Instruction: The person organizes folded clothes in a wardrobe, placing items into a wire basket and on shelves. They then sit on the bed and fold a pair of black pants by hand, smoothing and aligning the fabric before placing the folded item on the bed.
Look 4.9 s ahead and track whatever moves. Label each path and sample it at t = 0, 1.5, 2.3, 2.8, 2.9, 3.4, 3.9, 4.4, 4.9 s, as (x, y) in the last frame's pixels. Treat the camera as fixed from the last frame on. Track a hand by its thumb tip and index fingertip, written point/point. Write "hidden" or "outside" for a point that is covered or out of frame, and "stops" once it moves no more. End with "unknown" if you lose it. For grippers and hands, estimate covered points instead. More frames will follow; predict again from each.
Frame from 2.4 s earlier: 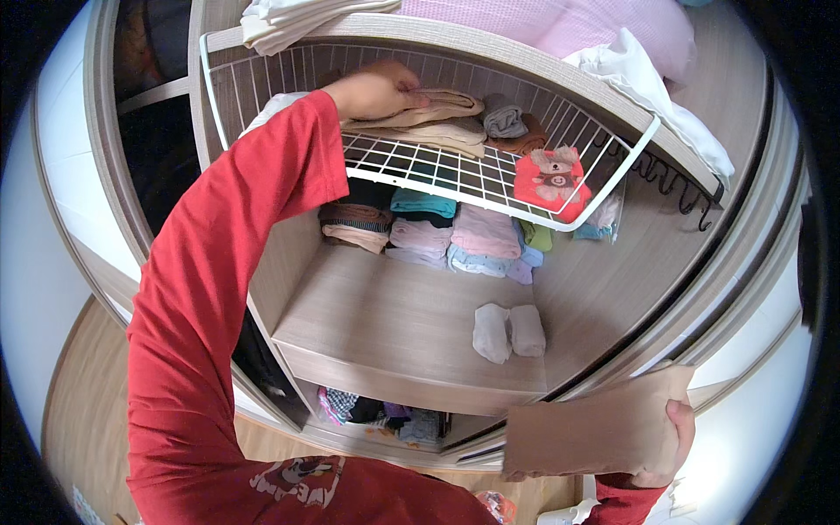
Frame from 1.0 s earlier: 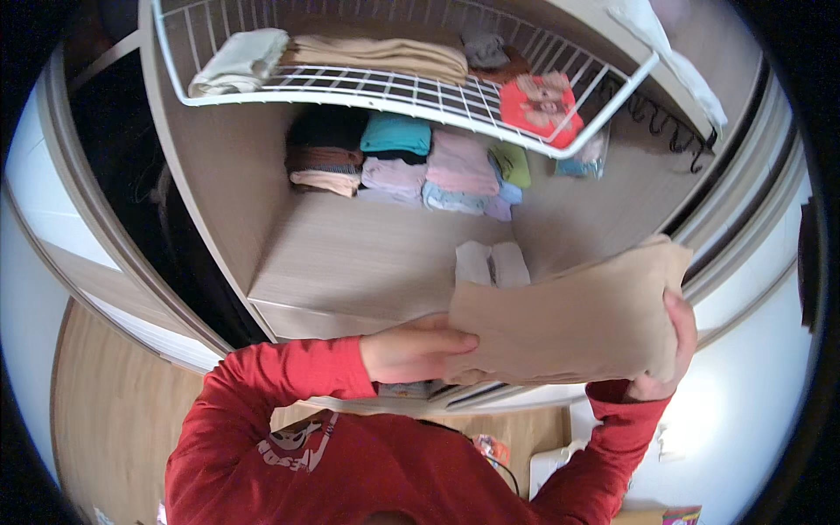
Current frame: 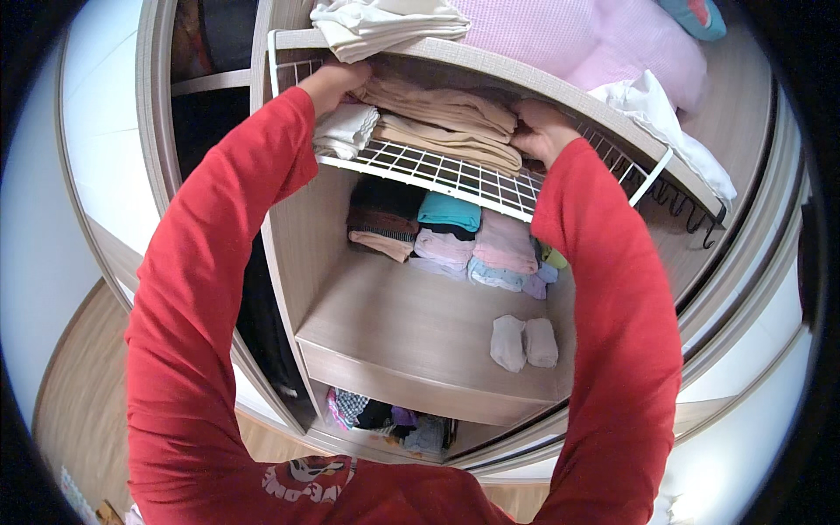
folded beige garment: (436, 105) (438, 112) (459, 122) (466, 124) (470, 121) (428, 106) stops
folded tan clothes stack: (446, 144) (446, 144) (446, 144) (476, 153) (474, 150) (384, 124) stops
folded cream-white garment: (345, 130) (345, 130) (404, 108) (509, 274) (504, 291) (587, 370) (617, 407) (593, 411) (401, 91)
rolled light gray garment: (537, 142) (537, 142) (537, 142) (537, 142) (537, 142) (550, 139) (561, 148) (538, 140) (538, 140)
left hand: (369, 69)/(373, 66) (380, 78)/(385, 75) (365, 121)/(398, 93) (458, 140)/(472, 109) (457, 148)/(467, 112) (548, 158)/(550, 132) (553, 157)/(563, 146) (507, 133)/(505, 109) (374, 296)/(378, 279)
right hand: (506, 98)/(496, 90) (493, 105)/(496, 100) (481, 148)/(444, 164) (530, 277)/(498, 270) (527, 294)/(494, 286) (603, 378)/(583, 367) (629, 415)/(613, 407) (604, 420)/(589, 407) (421, 80)/(409, 90)

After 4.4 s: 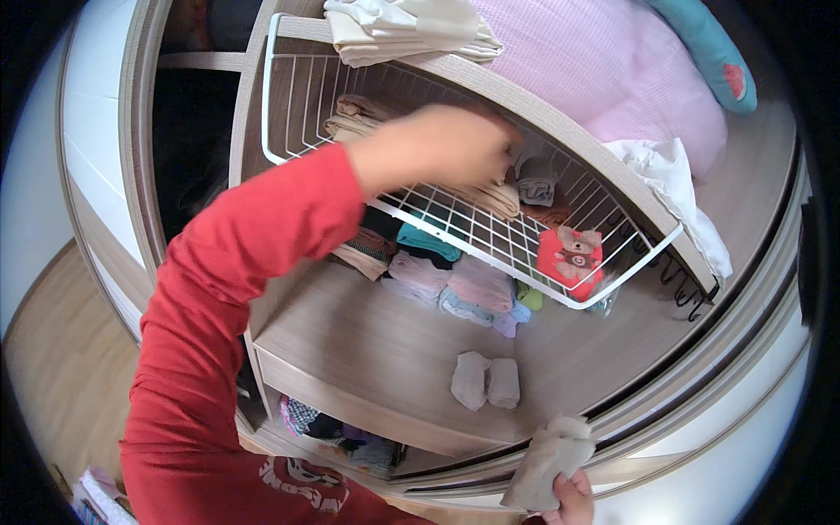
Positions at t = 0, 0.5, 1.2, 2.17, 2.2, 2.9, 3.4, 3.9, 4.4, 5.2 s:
folded cream-white garment: (549, 465) (394, 102) (363, 83) (364, 92) stops
rolled light gray garment: (535, 182) (535, 182) (535, 182) (535, 182) (535, 182) (552, 168) (538, 183) (515, 208) (471, 253) hidden
orange ruffled garment: (549, 214) (549, 214) (549, 214) (549, 214) (549, 214) hidden hidden hidden (513, 300) (448, 360)
left hand: (503, 168)/(505, 141) (331, 337)/(337, 319) (246, 384)/(247, 378) (310, 395)/(313, 390) (316, 399)/(319, 393) (545, 208)/(555, 202) (556, 214)/(564, 209) (545, 194)/(571, 188) (449, 347)/(476, 347) (356, 141)/(369, 132)
right hand: (559, 473)/(545, 458) (421, 95)/(406, 104) (374, 98)/(379, 91) (571, 386)/(571, 375) (570, 391)/(570, 380) (566, 485)/(562, 481) (558, 506)/(557, 499) (539, 490)/(534, 486) (515, 432)/(536, 385) (477, 374)/(472, 339)

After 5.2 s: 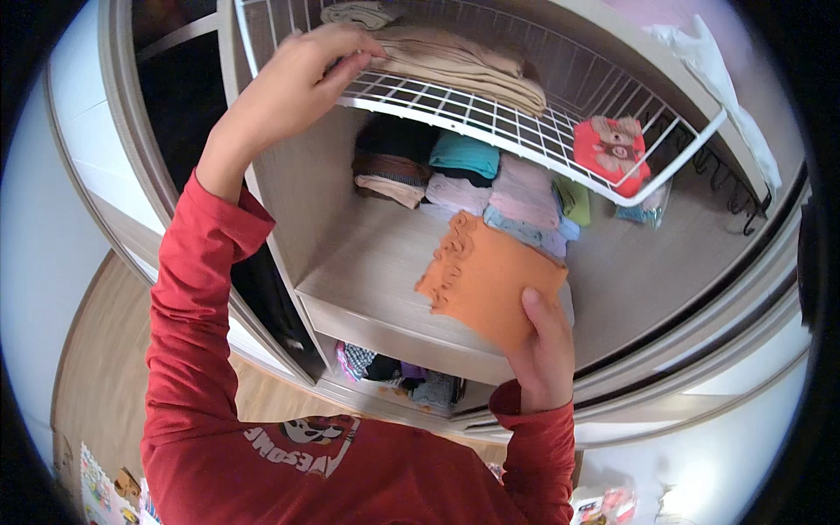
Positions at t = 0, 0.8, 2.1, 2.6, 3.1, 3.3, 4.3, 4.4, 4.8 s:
rolled light gray garment: hidden (321, 67) (321, 67) (321, 67) (338, 63) (346, 46) (310, 58) stops
orange ruffled garment: (492, 280) (489, 267) (426, 307) (416, 327) (439, 59) (397, 69) (361, 64) (359, 65) (352, 68)
red bear-print garment: (612, 152) (612, 152) (612, 152) (612, 152) (612, 152) (612, 152) (607, 159) (603, 160) (565, 105)
left hand: (357, 61)/(371, 50) (417, 239)/(406, 236) (414, 297)/(436, 284) (424, 348)/(419, 300) (337, 87)/(352, 35) (319, 61)/(354, 29) (357, 86)/(369, 54) (368, 103)/(382, 80) (369, 190)/(384, 177)
right hand: (524, 293)/(517, 255) (503, 295)/(525, 260) (443, 343)/(444, 311) (418, 351)/(416, 296) (447, 39)/(443, 48) (402, 47)/(402, 60) (614, 136)/(611, 118) (615, 164)/(603, 144) (595, 96)/(586, 93)

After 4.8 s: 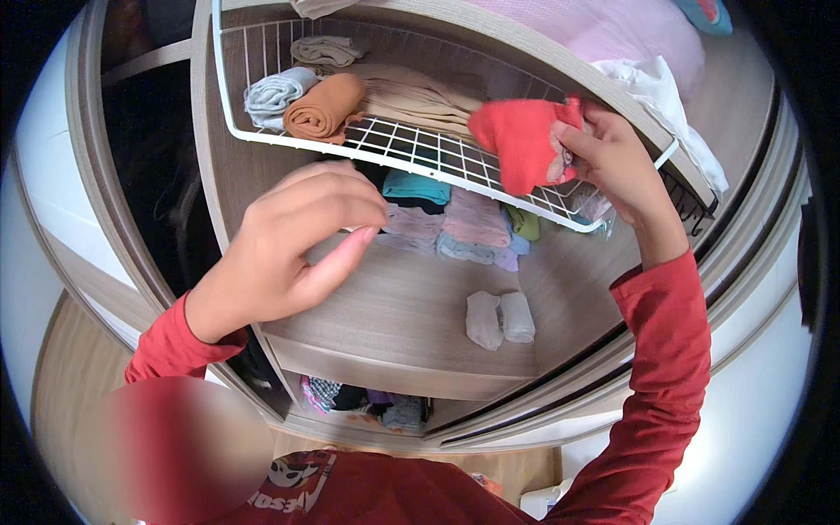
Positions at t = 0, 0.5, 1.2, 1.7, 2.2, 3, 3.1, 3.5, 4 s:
red bear-print garment: (528, 142) (514, 166) (428, 149) (444, 152) (457, 155) stops
folded white tights: (517, 316) (517, 316) (517, 316) (517, 316) (516, 315) (450, 344) (467, 359) (555, 144) (517, 123)
left hand: (357, 238)/(373, 226) (424, 324)/(437, 313) (380, 364)/(391, 356) (333, 376)/(339, 376) (378, 406)/(386, 404) (445, 379)/(453, 335) (442, 403)/(459, 346) (419, 408)/(434, 399) (390, 403)/(400, 400)
right hand: (554, 131)/(545, 128) (513, 184)/(512, 172) (439, 140)/(434, 131) (568, 310)/(567, 301) (510, 319)/(527, 308) (468, 377)/(483, 360) (490, 381)/(509, 362) (585, 145)/(588, 131) (528, 126)/(535, 123)

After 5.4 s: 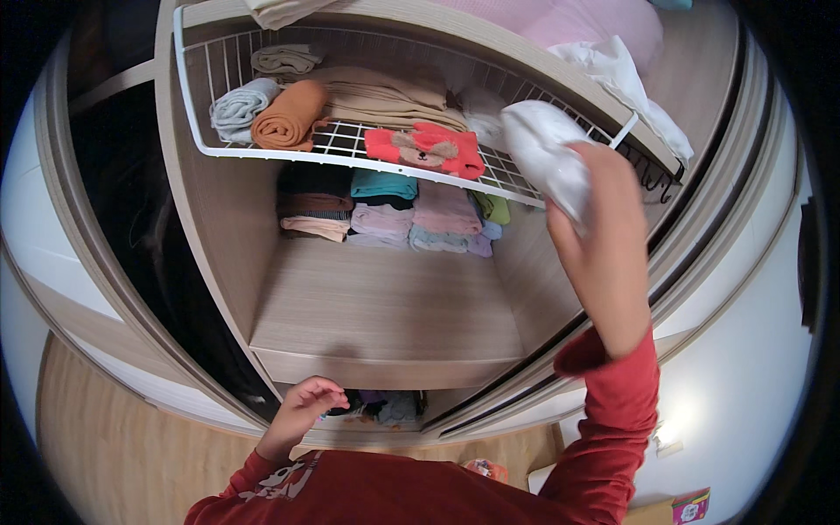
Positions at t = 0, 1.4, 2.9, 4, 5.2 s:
folded white tights: (549, 155) (493, 126) (493, 102) (520, 127) (508, 106)
left hand: (335, 396)/(339, 391) (314, 401)/(318, 397) (484, 116)/(484, 86) (515, 134)/(528, 106) (284, 409)/(291, 406)
right hand: (572, 208)/(586, 147) (504, 141)/(483, 97) (574, 413)/(569, 411) (556, 423)/(551, 417) (433, 151)/(438, 136)

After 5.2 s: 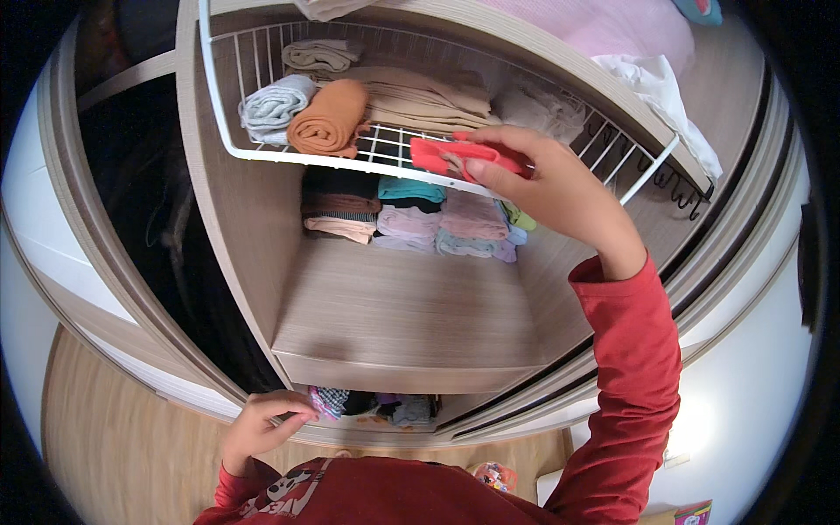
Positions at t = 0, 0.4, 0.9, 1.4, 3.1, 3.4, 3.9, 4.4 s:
orange ruffled garment: (328, 118) (328, 118) (328, 118) (328, 118) (569, 171) (533, 254) (567, 229) (610, 147)
red bear-print garment: (466, 159) (553, 132) (556, 172) (468, 243) (332, 385) (465, 321) (462, 325) (515, 172)
left hand: (308, 417)/(315, 413) (305, 419)/(311, 414) (315, 422)/(321, 415) (290, 404)/(309, 368) (341, 381)/(330, 379) (492, 338)/(491, 256) (505, 323)/(503, 276) (474, 176)/(506, 137)
right hand: (481, 163)/(482, 146) (558, 140)/(573, 144) (563, 175)/(556, 159) (498, 256)/(481, 246) (606, 169)/(611, 154) (563, 269)/(584, 221) (583, 230)/(582, 205) (626, 182)/(633, 146)

